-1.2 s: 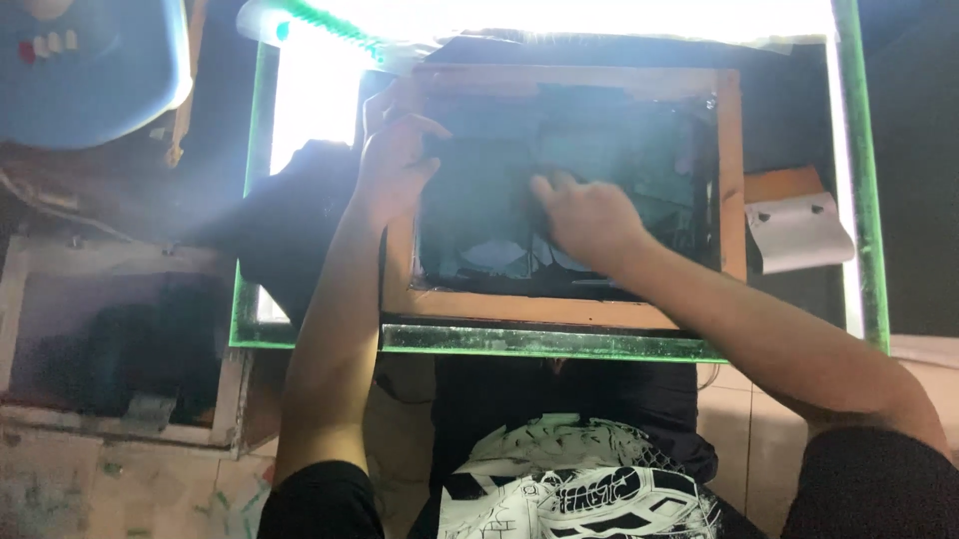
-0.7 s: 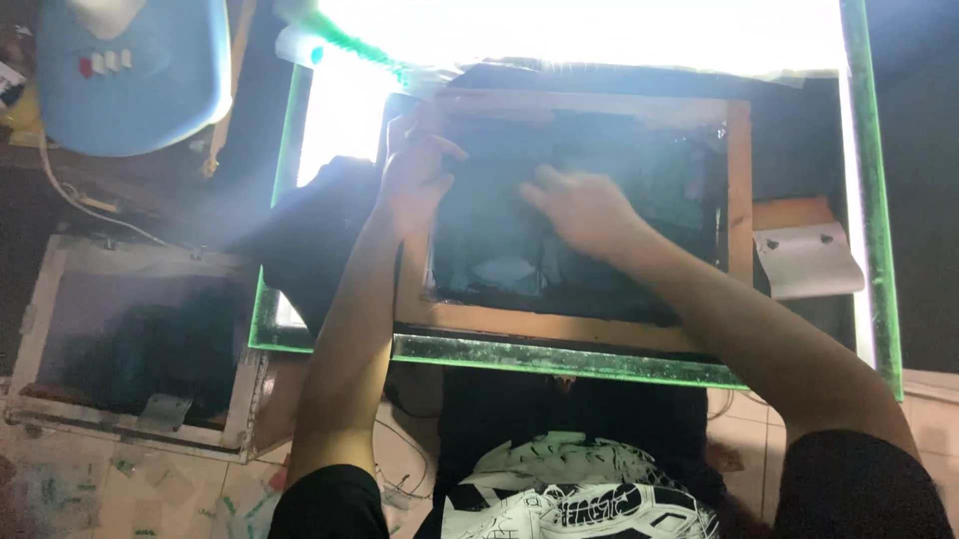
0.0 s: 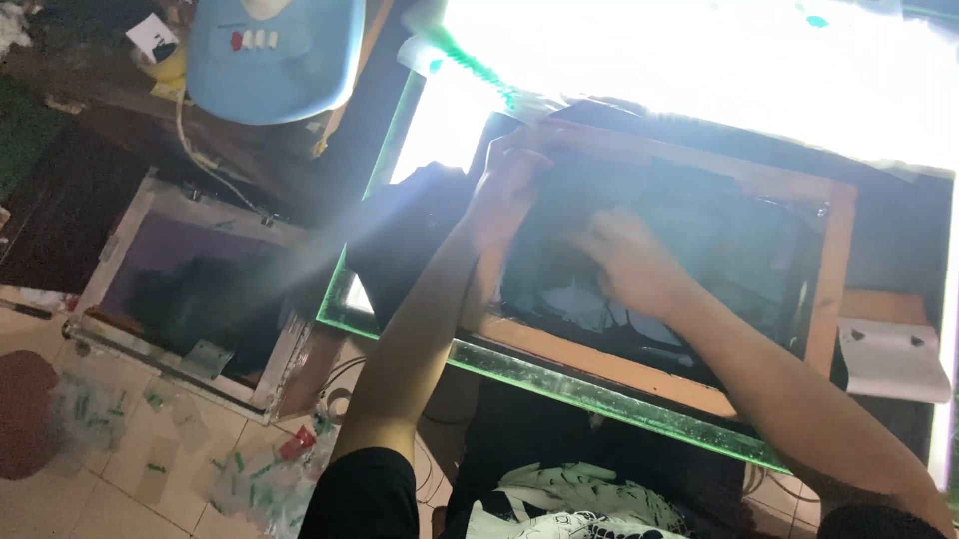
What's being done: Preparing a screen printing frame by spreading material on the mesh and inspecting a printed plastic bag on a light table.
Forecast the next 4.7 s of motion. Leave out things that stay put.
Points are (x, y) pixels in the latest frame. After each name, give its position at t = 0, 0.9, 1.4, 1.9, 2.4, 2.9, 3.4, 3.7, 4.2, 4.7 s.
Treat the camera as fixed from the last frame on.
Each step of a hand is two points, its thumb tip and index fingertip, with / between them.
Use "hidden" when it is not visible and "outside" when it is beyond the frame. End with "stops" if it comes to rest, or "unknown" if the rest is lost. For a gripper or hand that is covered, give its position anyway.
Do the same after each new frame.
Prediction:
dark wiping rag: (572, 240) (577, 240) (575, 244) (590, 229) (589, 227) (579, 234) (582, 230) (574, 234) stops
left hand: (536, 188)/(553, 159) (524, 196)/(551, 164) (524, 197)/(552, 165) (527, 195)/(552, 160) (555, 165)/(558, 136) (556, 222)/(548, 182) (541, 268)/(546, 212) stops
right hand: (604, 269)/(582, 247) (608, 262)/(587, 231) (609, 284)/(575, 246) (622, 268)/(584, 233) (612, 275)/(582, 232) (583, 268)/(574, 239) (588, 256)/(571, 231) (587, 272)/(564, 245) (579, 260)/(559, 243) (569, 233)/(562, 243)

